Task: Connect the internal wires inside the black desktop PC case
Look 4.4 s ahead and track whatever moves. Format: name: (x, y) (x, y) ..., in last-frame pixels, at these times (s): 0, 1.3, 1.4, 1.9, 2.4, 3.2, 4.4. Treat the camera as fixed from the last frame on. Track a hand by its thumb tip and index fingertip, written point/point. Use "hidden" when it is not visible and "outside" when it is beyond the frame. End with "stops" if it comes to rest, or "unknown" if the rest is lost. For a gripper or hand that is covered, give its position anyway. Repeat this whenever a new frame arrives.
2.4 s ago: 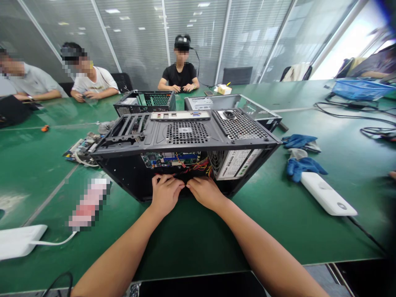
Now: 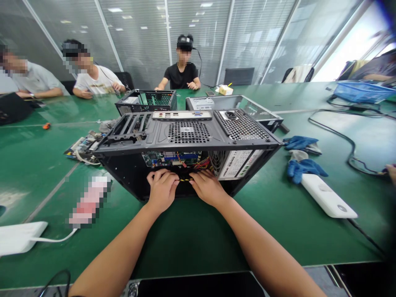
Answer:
left hand: (177, 180)/(178, 180) (183, 184)/(183, 181) (184, 185)/(184, 182) stops
right hand: (191, 181)/(189, 177) (189, 183)/(192, 187) stops

